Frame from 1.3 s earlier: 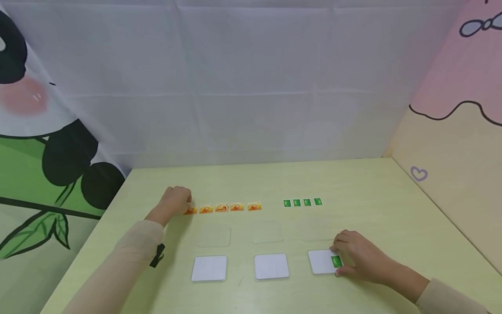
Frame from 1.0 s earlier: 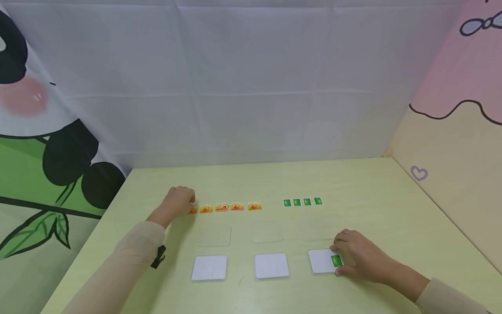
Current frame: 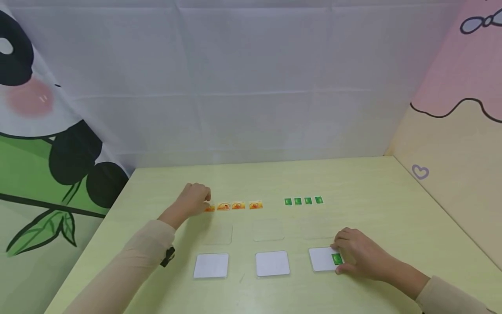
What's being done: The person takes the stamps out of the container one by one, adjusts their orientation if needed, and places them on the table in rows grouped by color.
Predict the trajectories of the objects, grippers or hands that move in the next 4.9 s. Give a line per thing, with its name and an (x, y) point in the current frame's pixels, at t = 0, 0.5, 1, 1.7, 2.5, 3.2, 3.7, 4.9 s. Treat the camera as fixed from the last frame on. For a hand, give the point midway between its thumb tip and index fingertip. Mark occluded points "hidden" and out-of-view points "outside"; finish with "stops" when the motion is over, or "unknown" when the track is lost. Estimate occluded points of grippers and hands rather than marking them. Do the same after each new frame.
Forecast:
left hand: (203, 203) (210, 202) (220, 204) (230, 209) (243, 214) (257, 220) (272, 225) (296, 236)

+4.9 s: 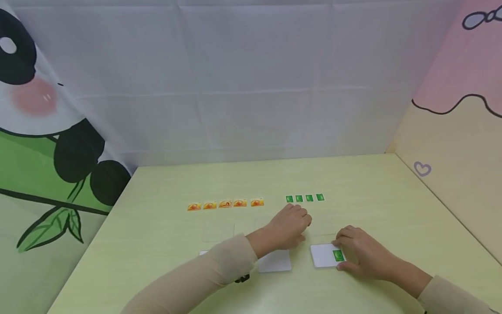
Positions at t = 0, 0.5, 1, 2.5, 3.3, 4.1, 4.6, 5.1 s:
green postage stamp: (339, 256) (339, 256) (339, 256) (339, 256) (337, 253) (331, 251) (329, 249) (328, 247)
left hand: (297, 232) (308, 238) (316, 248) (328, 253) (327, 252) (322, 250) (321, 248) (319, 247)

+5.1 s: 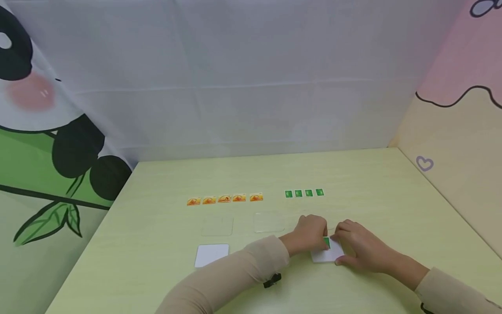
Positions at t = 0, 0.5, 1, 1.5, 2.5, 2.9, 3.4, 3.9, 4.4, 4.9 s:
green postage stamp: (326, 242) (324, 247) (321, 246) (320, 243) (312, 238) (308, 236) (304, 233) (301, 231) (298, 232) (296, 229)
left hand: (318, 243) (316, 245) (314, 243) (312, 239) (304, 234) (301, 232) (297, 228) (294, 227) (291, 228) (289, 225)

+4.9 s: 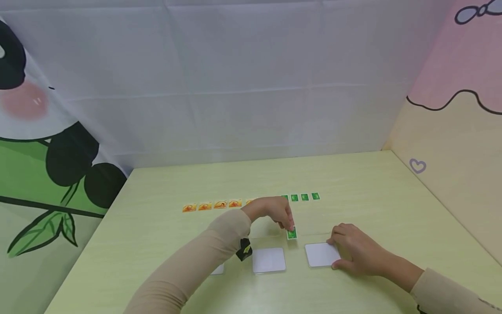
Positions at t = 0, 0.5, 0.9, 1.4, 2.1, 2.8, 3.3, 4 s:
green postage stamp: (291, 233) (285, 228) (282, 225) (278, 221) (277, 213) (277, 207) (275, 203) (275, 200)
left hand: (284, 229) (278, 225) (275, 222) (272, 218) (270, 209) (271, 203) (269, 200) (265, 193)

